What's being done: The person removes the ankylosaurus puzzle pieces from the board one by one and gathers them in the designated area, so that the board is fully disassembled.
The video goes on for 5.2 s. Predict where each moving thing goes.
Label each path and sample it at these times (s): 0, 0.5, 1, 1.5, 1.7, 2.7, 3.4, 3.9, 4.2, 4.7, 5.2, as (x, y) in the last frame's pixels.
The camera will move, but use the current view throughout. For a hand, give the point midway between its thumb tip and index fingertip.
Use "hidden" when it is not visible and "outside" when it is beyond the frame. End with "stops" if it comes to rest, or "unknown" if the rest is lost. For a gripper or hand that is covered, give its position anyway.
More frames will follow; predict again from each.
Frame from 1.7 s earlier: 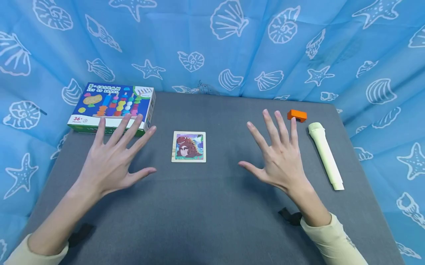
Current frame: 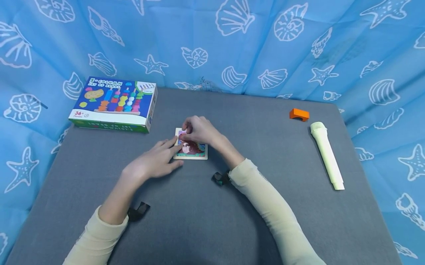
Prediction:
purple and brown corner puzzle piece: (183, 135) (183, 135) (183, 133) (184, 132) (193, 130) (221, 127) stops
right hand: (186, 135) (186, 135) (186, 135) (187, 133) (198, 131) (226, 125) (212, 128) (192, 134) stops

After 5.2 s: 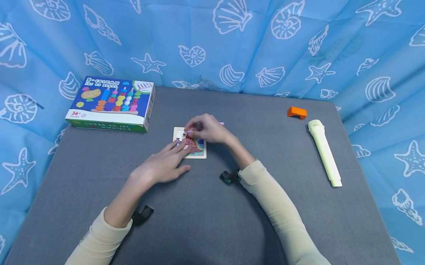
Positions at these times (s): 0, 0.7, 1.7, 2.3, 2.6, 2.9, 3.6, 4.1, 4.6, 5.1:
purple and brown edge puzzle piece: (190, 133) (212, 130) (235, 124) stops
right hand: (191, 133) (215, 127) (240, 122) (239, 123) (241, 123) (234, 124) (201, 136) (200, 137) (200, 133) (210, 132)

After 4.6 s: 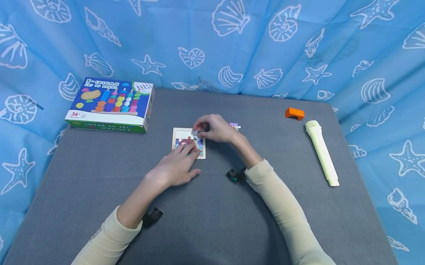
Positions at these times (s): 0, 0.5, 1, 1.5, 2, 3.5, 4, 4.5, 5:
purple, white and green corner puzzle piece: (196, 133) (204, 135) (239, 129) (247, 127) stops
right hand: (199, 133) (209, 133) (244, 127) (252, 126) (254, 124) (185, 139) (183, 141) (182, 141) (185, 138)

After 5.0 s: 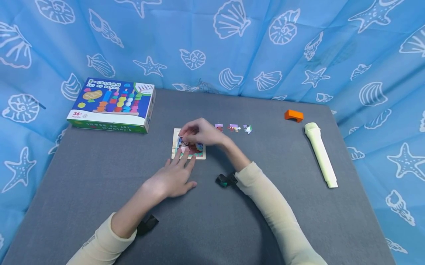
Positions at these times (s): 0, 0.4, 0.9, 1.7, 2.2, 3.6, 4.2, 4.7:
blue puzzle piece with dinosaur face: (183, 141) (201, 139) (220, 140) stops
brown dinosaur-body puzzle piece: (190, 145) (190, 145) (190, 145) (190, 145) (190, 143) (206, 143) (234, 141) (235, 142)
right hand: (185, 138) (208, 136) (225, 138) (216, 136) (198, 140) (211, 139) (242, 137) (242, 137)

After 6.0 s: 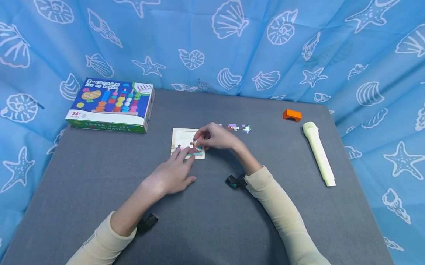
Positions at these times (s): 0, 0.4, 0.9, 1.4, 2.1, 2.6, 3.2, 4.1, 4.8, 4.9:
blue and orange edge puzzle piece: (197, 144) (197, 142) (197, 144) (217, 147) (249, 143) stops
right hand: (200, 143) (198, 142) (201, 142) (223, 144) (255, 140) (254, 140) (253, 139) (213, 145) (185, 148) (184, 148)

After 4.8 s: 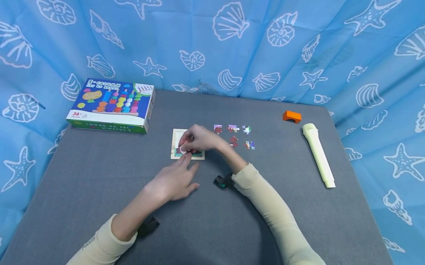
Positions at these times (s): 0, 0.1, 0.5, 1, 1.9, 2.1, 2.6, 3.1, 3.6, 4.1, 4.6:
green and pink corner puzzle piece: (179, 152) (179, 152) (179, 150) (200, 152) (220, 159) stops
brown and green edge puzzle piece: (189, 152) (189, 152) (189, 152) (189, 152) (189, 152) (189, 152) (189, 152) (188, 152) (187, 152) (193, 150) (220, 154)
right hand: (185, 148) (184, 149) (185, 145) (207, 147) (225, 154) (223, 152) (210, 151) (194, 149) (190, 151) (198, 147) (226, 152)

